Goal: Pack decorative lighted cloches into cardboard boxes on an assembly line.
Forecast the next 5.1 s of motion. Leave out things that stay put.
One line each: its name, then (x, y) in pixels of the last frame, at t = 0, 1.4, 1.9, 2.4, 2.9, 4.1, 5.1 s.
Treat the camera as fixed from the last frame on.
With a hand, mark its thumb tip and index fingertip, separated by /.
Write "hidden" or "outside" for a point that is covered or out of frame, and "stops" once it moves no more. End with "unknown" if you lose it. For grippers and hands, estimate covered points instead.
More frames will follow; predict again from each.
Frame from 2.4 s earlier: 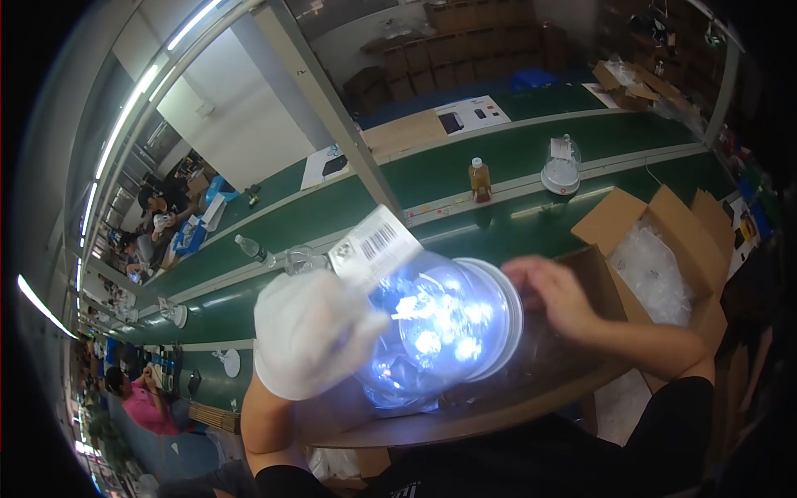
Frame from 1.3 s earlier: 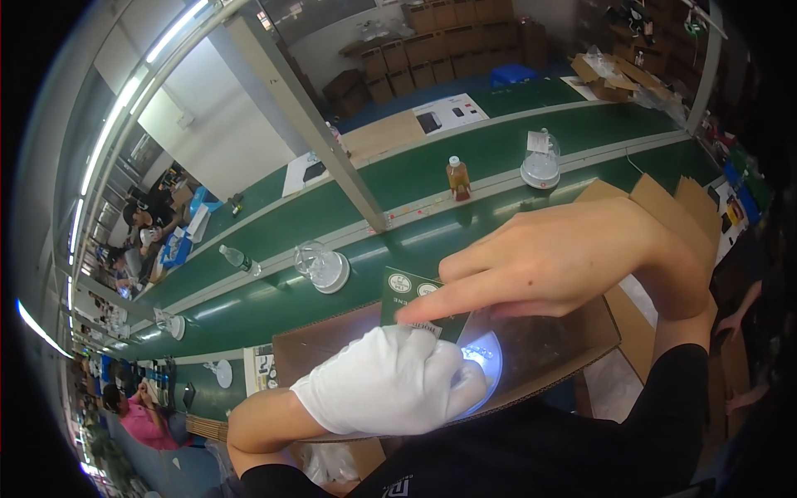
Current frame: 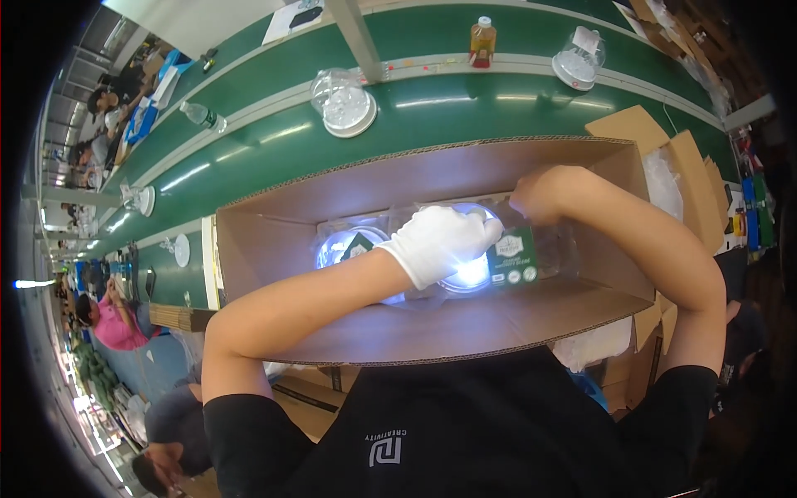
clear LED cloche with tag: (463, 255) (444, 257) (435, 251) (435, 251) (444, 244) (438, 253) (438, 253)
clear LED cloche with tag: (342, 103) (342, 103) (342, 103) (342, 103) (342, 103) (470, 77) outside
clear plastic bag: (496, 212) (459, 219) (475, 203) (495, 202) (488, 189) (534, 181) hidden
left hand: (476, 239)/(473, 232) (462, 267)/(445, 260) (456, 250)/(445, 241) (447, 256)/(438, 248) (455, 260)/(449, 230) (491, 20)/(476, 9) unknown
right hand: (530, 222)/(530, 214) (493, 228)/(486, 226) (527, 224)/(520, 221) (543, 207)/(528, 200) (525, 204)/(520, 207) (574, 51)/outside (494, 180)/(498, 52)

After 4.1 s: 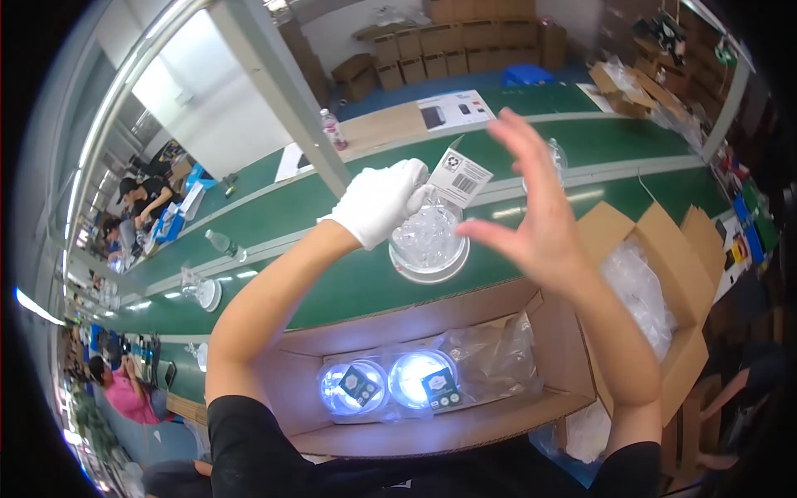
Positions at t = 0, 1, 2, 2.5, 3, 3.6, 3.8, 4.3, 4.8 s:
clear LED cloche with tag: (427, 237) (363, 204) (392, 292) (392, 269) (408, 232) (389, 283) (397, 284) (343, 285) (331, 335)
left hand: (428, 192)/(417, 182) (195, 137)/(201, 152) (341, 323)/(414, 233) (361, 331)/(381, 308) (385, 381)/(405, 370) (325, 244)/(314, 187) (367, 378)/(339, 223) (213, 282)/(235, 241) (260, 312)/(262, 259)
right hand: (466, 229)/(487, 139) (392, 351)/(406, 249) (466, 274)/(430, 282) (481, 249)/(437, 259) (508, 233)/(464, 245) (483, 258)/(442, 271) (482, 246)/(444, 260) (427, 350)/(432, 286) (426, 437)/(401, 404)

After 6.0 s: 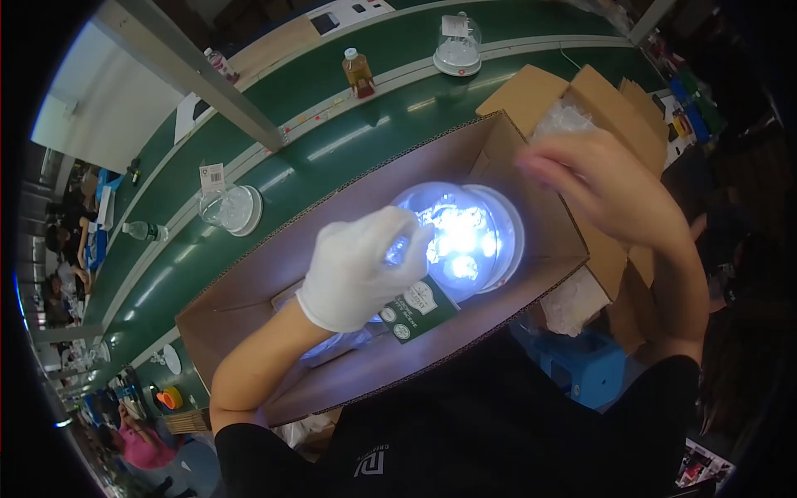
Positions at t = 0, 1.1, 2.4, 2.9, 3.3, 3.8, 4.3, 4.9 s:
clear LED cloche with tag: (455, 239) (462, 270) (440, 242) (429, 259) (414, 271) (407, 273) stops
clear LED cloche with tag: (230, 208) (230, 208) (230, 208) (230, 208) (230, 208) (230, 208) (301, 145) (362, 122)
long cardboard box: (392, 280) (392, 280) (392, 280) (392, 280) (392, 280) (311, 315) (310, 324) (339, 288)
clear plastic bag: hidden (467, 223) (497, 245) (471, 268) (427, 232) stops
left hand: (429, 233)/(417, 230) (481, 312)/(480, 301) (446, 239)/(428, 231) (428, 269)/(414, 262) (417, 290)/(407, 284) (417, 294)/(408, 270) (304, 122)/(306, 119) (333, 94)/(325, 90)
right hand: (537, 167)/(533, 170) (484, 218)/(486, 216) (529, 287)/(527, 289) (485, 325)/(490, 323) (443, 338)/(447, 327) (432, 350)/(422, 331) (428, 356)/(421, 339) (427, 331)/(420, 304)

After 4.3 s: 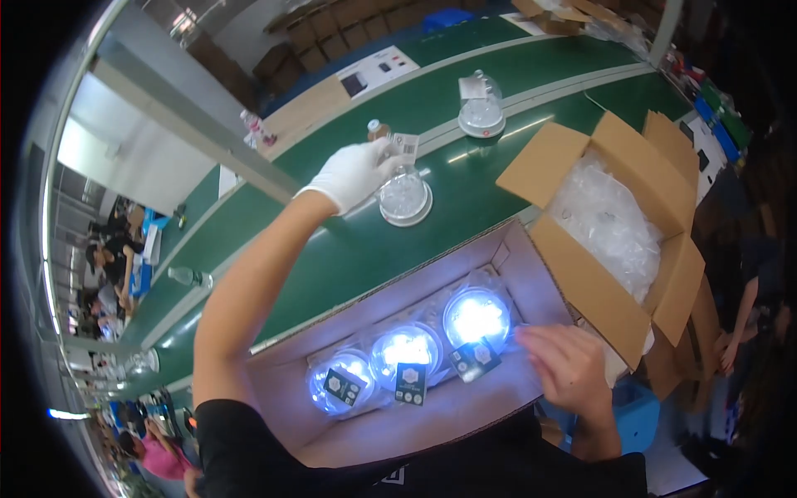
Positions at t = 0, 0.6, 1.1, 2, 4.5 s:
clear LED cloche with tag: (402, 193) (424, 185) (257, 313) (229, 353) (225, 359)
long cardboard box: (411, 349) (451, 299) (354, 380) (321, 392) (667, 396)
left hand: (400, 175)/(396, 173) (400, 157)/(391, 155) (222, 286)/(217, 284) (193, 354)/(192, 359) (325, 431)/(330, 431)
right hand: (528, 354)/(524, 337) (526, 332)/(520, 309) (511, 407)/(519, 341) (422, 453)/(408, 427) (703, 407)/(708, 403)

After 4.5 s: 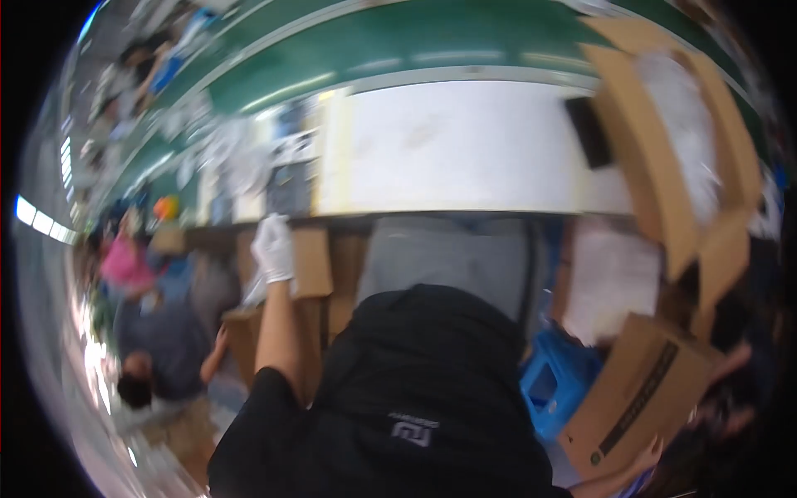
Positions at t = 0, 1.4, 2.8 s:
clear LED cloche with tag: (248, 169) (235, 175) (407, 180)
long cardboard box: (635, 392) (603, 342) (628, 395)
left hand: (275, 216)/(282, 220) (202, 182)/(188, 176) (402, 180)/(379, 148)
right hand: (656, 435)/(660, 436) (603, 320)/(613, 310) (408, 173)/(384, 128)

